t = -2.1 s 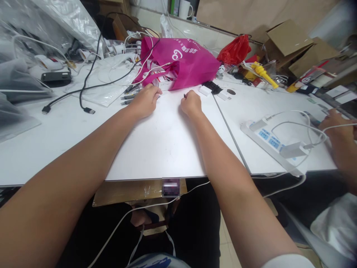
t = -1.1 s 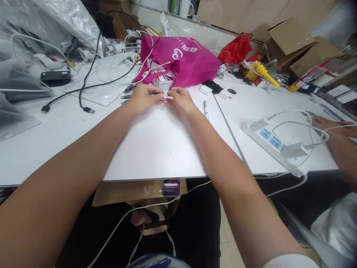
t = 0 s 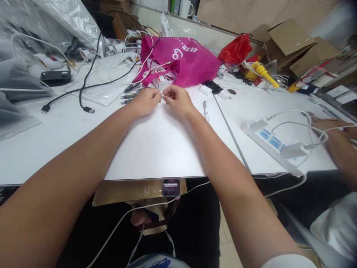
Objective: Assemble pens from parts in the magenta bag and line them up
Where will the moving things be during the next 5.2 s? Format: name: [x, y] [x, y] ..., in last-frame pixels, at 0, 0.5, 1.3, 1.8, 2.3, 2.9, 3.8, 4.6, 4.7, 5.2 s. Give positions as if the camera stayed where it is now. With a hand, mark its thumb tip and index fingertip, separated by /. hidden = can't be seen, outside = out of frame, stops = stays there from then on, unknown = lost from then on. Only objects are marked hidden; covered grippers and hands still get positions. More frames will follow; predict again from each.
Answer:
clear pen with black grip: [162, 94] [161, 94] [147, 95] [136, 86] [140, 91] [145, 91] [167, 87] [164, 87] [164, 86] [123, 67]
left hand: [159, 96]/[158, 103] [167, 86]/[163, 96] [163, 69]/[153, 87] [159, 86]/[151, 96] [145, 97]/[143, 98] [144, 103]/[143, 102] [164, 89]/[158, 101] [169, 92]/[166, 97] [168, 90]/[166, 97] [132, 69]/[127, 85]
right hand: [162, 97]/[163, 95] [160, 83]/[165, 87] [162, 91]/[161, 96] [167, 91]/[167, 97] [166, 93]/[166, 98] [166, 92]/[166, 97] [179, 75]/[176, 82] [162, 71]/[163, 88] [160, 72]/[162, 87] [169, 77]/[169, 90]

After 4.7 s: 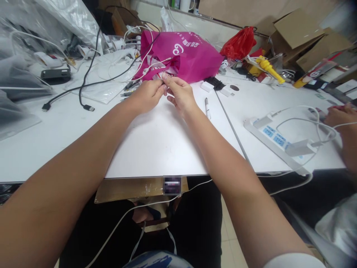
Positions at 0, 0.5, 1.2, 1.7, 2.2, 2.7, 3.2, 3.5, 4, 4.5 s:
clear pen with black grip: [164, 83] [121, 63] [133, 80] [156, 83] [183, 82] [183, 75] [175, 79] [173, 80] [166, 84] [166, 88]
left hand: [168, 86]/[166, 94] [131, 65]/[126, 82] [138, 97]/[132, 91] [161, 100]/[156, 92] unknown
right hand: [159, 67]/[162, 84] [169, 73]/[169, 87] [158, 81]/[163, 93] [155, 89]/[158, 92] [183, 67]/[181, 77] [176, 62]/[178, 75] [173, 65]/[173, 77] [166, 66]/[169, 80] [156, 76]/[167, 88] [156, 79]/[168, 91]

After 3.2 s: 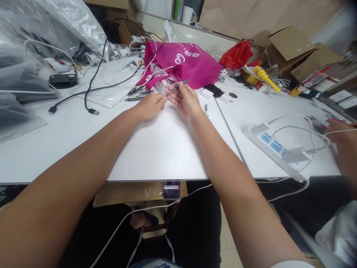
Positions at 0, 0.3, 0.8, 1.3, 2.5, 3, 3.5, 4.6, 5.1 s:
clear pen with black grip: [177, 87] [176, 87] [169, 91] [168, 94] stops
left hand: [166, 99]/[162, 108] [166, 99]/[162, 108] [169, 99]/[162, 105] [167, 101]/[164, 102] [172, 100]/[169, 99] [170, 98]/[168, 101] [171, 100]/[168, 102] [172, 101]/[167, 104] [170, 99]/[166, 107]
right hand: [176, 74]/[176, 84] [169, 75]/[172, 87] [160, 84]/[169, 95] [159, 87]/[170, 97] [164, 80]/[176, 97] [163, 81]/[175, 98] stops

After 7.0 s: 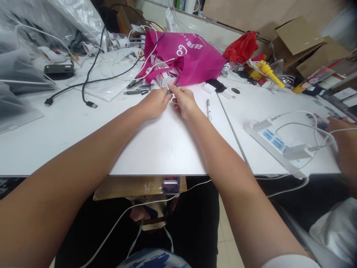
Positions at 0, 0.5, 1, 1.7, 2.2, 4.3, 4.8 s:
clear pen with black grip: [170, 92] [170, 91] [176, 90] [179, 85] [179, 83] [209, 96] [205, 98]
right hand: [164, 74]/[174, 93] [161, 77]/[173, 93] [173, 72]/[183, 90] [164, 76]/[174, 92] [164, 75]/[172, 90] [208, 101]/[212, 99] [208, 100]/[213, 98]

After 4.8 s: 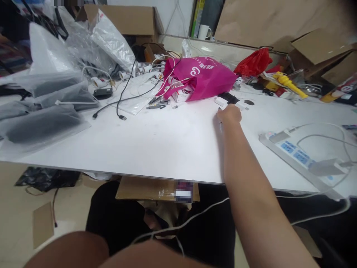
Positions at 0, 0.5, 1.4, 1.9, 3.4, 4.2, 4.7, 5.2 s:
clear pen with black grip: [220, 109] [222, 112] [228, 117] stops
dark pen barrel: hidden hidden hidden [160, 101] [162, 104] [177, 107] [180, 108] [184, 109]
right hand: [223, 111]/[228, 109] [214, 101]/[212, 99] [191, 110]/[185, 104] [183, 112]/[179, 113] [190, 108]/[189, 109] [182, 106]/[181, 110] unknown

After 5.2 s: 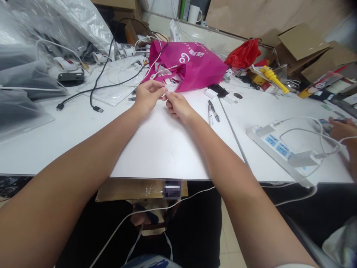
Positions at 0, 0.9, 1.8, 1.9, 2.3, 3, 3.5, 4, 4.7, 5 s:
dark pen barrel: [168, 100] [171, 104] [177, 100] [176, 100] [179, 101] [178, 103] [178, 103] [177, 107] hidden hidden
thin pen refill: [165, 93] [168, 86] [173, 81] [172, 81] [176, 83] [174, 85] [175, 86] [173, 88] [162, 89] [162, 91]
left hand: [167, 90]/[163, 87] [168, 78]/[168, 87] [169, 105]/[169, 99] [168, 104]/[168, 99] [144, 91]/[141, 92] [152, 97]/[147, 98] [159, 91]/[149, 95] unknown
right hand: [160, 88]/[167, 99] [164, 82]/[164, 88] [176, 73]/[171, 83] [176, 72]/[172, 82] [176, 76]/[176, 85] [172, 80]/[173, 87] [173, 81]/[173, 88] [170, 81]/[170, 89] [157, 90]/[158, 96] [157, 92]/[160, 101]

